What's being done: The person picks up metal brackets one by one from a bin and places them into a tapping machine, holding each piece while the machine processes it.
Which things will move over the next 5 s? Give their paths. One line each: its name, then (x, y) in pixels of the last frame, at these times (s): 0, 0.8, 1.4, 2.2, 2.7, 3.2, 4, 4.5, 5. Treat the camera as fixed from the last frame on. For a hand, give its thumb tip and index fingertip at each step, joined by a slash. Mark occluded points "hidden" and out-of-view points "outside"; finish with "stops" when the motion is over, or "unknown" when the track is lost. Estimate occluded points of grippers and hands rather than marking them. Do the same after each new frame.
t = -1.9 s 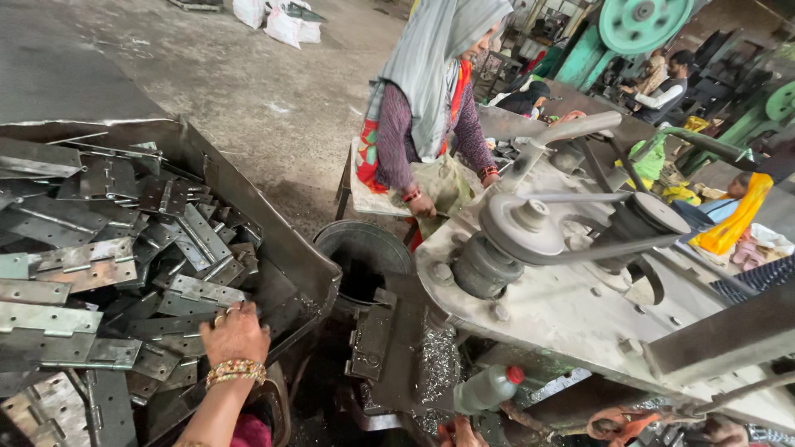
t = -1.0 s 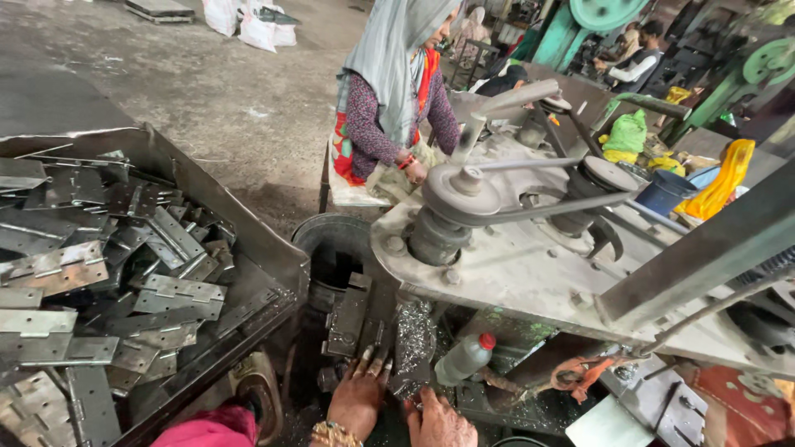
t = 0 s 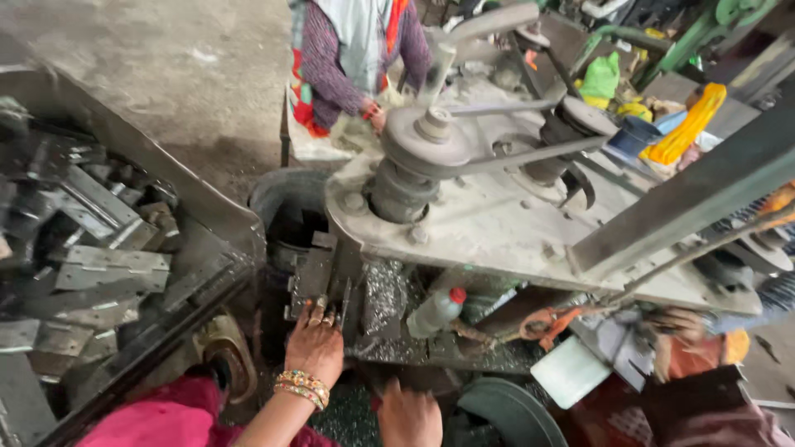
dark steel hinge: (339, 307) (342, 300) (344, 297) (349, 274) (344, 263) (349, 324) (342, 303) (335, 299) (344, 293)
bent metal lever handle: (370, 384) (367, 392) (371, 387) (369, 399) (367, 407) (384, 389) (371, 380) (367, 387) (368, 396)
left hand: (334, 336)/(333, 319) (338, 334)/(334, 320) (339, 322)/(339, 297) (349, 301)/(346, 291) (340, 282)/(336, 274) (334, 352)/(342, 334) (347, 326)/(341, 327) (332, 329)/(329, 320) (337, 327)/(332, 324)
right hand: (387, 403)/(396, 388) (383, 426)/(400, 404) (390, 408)/(398, 404) (375, 437)/(398, 410) (381, 428)/(395, 410) (409, 409)/(411, 368) (364, 403)/(390, 390) (376, 423)/(393, 405) (369, 428)/(393, 403)

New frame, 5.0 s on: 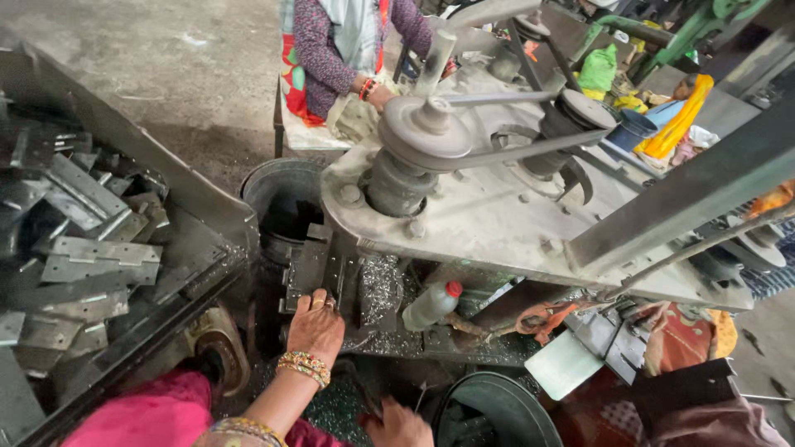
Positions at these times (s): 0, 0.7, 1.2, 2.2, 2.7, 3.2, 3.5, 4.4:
dark steel hinge: (338, 286) (338, 272) (336, 262) (336, 264) (330, 258) (333, 258) (320, 256) hidden
dark steel hinge: (189, 273) (189, 273) (189, 273) (189, 273) (189, 273) (189, 273) (189, 273) (191, 256)
bent metal lever handle: (360, 389) (362, 386) (361, 394) (361, 392) (356, 396) (359, 386) (357, 378) (369, 362)
left hand: (330, 319)/(325, 317) (341, 297)/(336, 298) (333, 283)/(329, 273) (331, 289)/(328, 274) (329, 290)/(325, 269) (332, 285)/(336, 267) (331, 284)/(337, 262) (182, 266)/(179, 259)
right hand: (361, 420)/(386, 395) (367, 409)/(386, 387) (367, 406)/(386, 390) (364, 419)/(384, 403) (356, 431)/(378, 416) (362, 416)/(387, 389) (373, 399)/(384, 379) (397, 366)/(408, 356)

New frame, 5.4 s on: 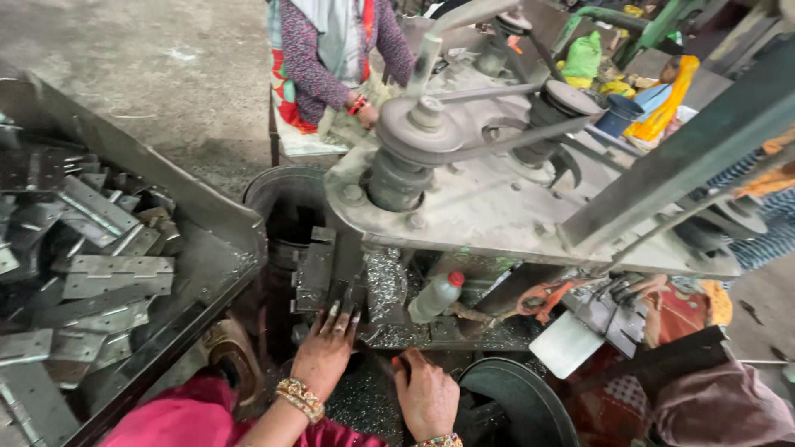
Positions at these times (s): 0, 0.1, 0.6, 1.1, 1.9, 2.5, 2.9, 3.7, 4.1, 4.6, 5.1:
dark steel hinge: (345, 305) (344, 304) (348, 291) (352, 293) (352, 264) (351, 256) (358, 253) (374, 323) (363, 297) (361, 298) (360, 288)
bent metal lever handle: (384, 365) (378, 368) (376, 383) (376, 397) (381, 365) (376, 388) (378, 365) (390, 366) (386, 364) (380, 362) (379, 361)
left hand: (346, 340)/(349, 315) (345, 346)/(352, 313) (340, 321)/(337, 304) (343, 329)/(339, 312) (350, 302)/(345, 290) (347, 292)/(344, 280) (349, 278)/(342, 273) (340, 354)/(347, 333) (360, 311)/(353, 305) (355, 320)/(347, 314) (351, 310)/(343, 298)
right hand: (396, 367)/(406, 361) (391, 380)/(402, 363) (389, 416)/(402, 395) (382, 423)/(397, 408) (386, 394)/(401, 379) (383, 417)/(396, 393) (390, 398)/(402, 387) (398, 362)/(411, 354) (397, 363)/(407, 360) (390, 369)/(401, 362) (386, 372)/(399, 363)

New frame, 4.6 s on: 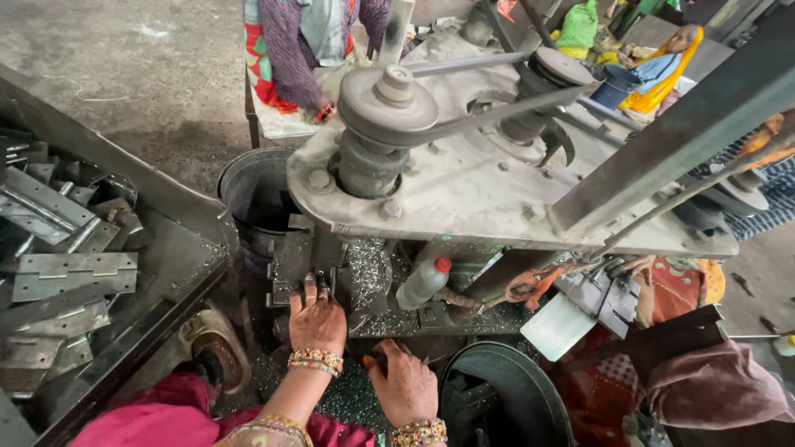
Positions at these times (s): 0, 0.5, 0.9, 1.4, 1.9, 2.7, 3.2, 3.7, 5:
dark steel hinge: (332, 288) (329, 278) (329, 271) (328, 266) (325, 270) (316, 268) (325, 274) (324, 270) (319, 254)
bent metal lever handle: (358, 353) (358, 352) (367, 374) (364, 373) (359, 358) (354, 385) (353, 354) (360, 367) (353, 368)
left hand: (334, 308)/(326, 301) (330, 298)/(322, 285) (327, 313)/(324, 296) (330, 307)/(323, 295) (326, 309)/(316, 304) (318, 306)/(314, 297) (324, 307)/(323, 294) (318, 307)/(317, 292) (322, 283)/(317, 277)
right hand: (369, 360)/(381, 352) (365, 363)/(380, 353) (373, 411)/(387, 396) (371, 404)/(388, 388) (365, 383)/(388, 372) (373, 415)/(382, 397) (351, 370)/(380, 364) (360, 393)/(386, 372) (361, 397)/(382, 383)

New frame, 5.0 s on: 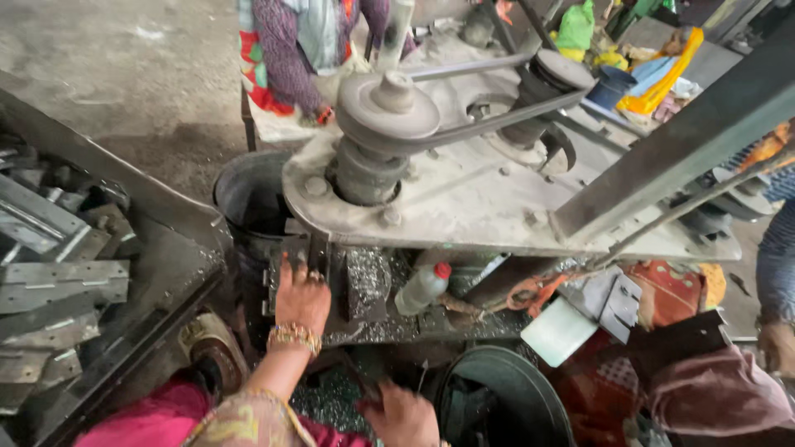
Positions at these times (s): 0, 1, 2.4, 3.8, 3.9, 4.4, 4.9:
shiny steel hinge: (65, 284) (65, 284) (52, 262) (317, 295) (317, 291) (314, 295) (322, 274)
bent metal lever handle: (355, 374) (360, 386) (368, 351) (352, 348) (354, 347) (360, 372) (353, 368)
left hand: (323, 289)/(318, 282) (321, 272)/(318, 262) (140, 257)/(141, 239) (313, 331)/(320, 304) (319, 320)/(319, 300) (318, 311)/(312, 295) (321, 301)/(312, 284)
right hand: (363, 404)/(384, 389) (370, 426)/(380, 408) (391, 346)/(396, 328) (368, 351)/(387, 330) (372, 358)/(392, 335) (365, 396)/(387, 375) (364, 392)/(380, 370)

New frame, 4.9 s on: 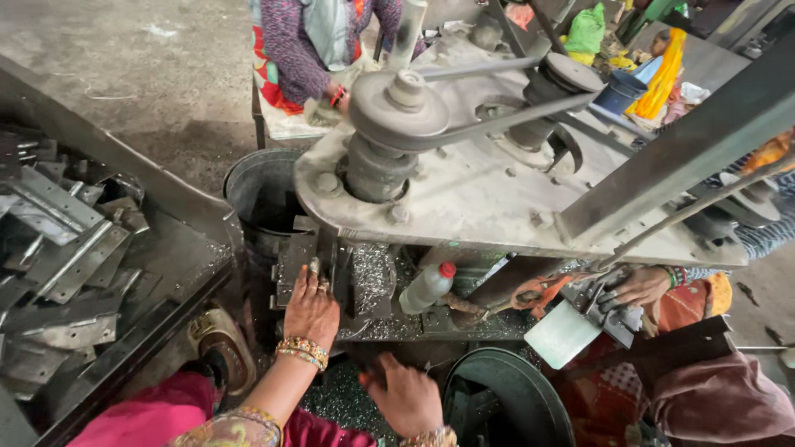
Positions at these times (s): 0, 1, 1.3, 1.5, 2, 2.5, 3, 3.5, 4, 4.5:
shiny steel hinge: (333, 271) (341, 267) (343, 265) (338, 256) (334, 239) (353, 306) (362, 294) (347, 300) (338, 279) (336, 274)
bent metal lever handle: (360, 364) (367, 367) (365, 388) (364, 366) (371, 371) (376, 355) (383, 351) (371, 354) (373, 383) (366, 362)
left hand: (331, 298)/(322, 282) (340, 297)/(332, 292) (344, 292)/(339, 276) (336, 281)/(328, 282) (336, 264)/(334, 251) (327, 339)/(335, 318) (368, 300)/(361, 298) (348, 333)/(338, 325) (333, 303)/(332, 281) (335, 299)/(329, 288)
right hand: (370, 387)/(386, 367) (370, 394)/(392, 372) (375, 411)/(392, 388) (370, 394)/(391, 374) (378, 395)/(393, 373) (387, 348)/(402, 334) (390, 353)/(400, 342) (380, 360)/(397, 342) (383, 407)/(397, 392) (372, 375)/(393, 360)

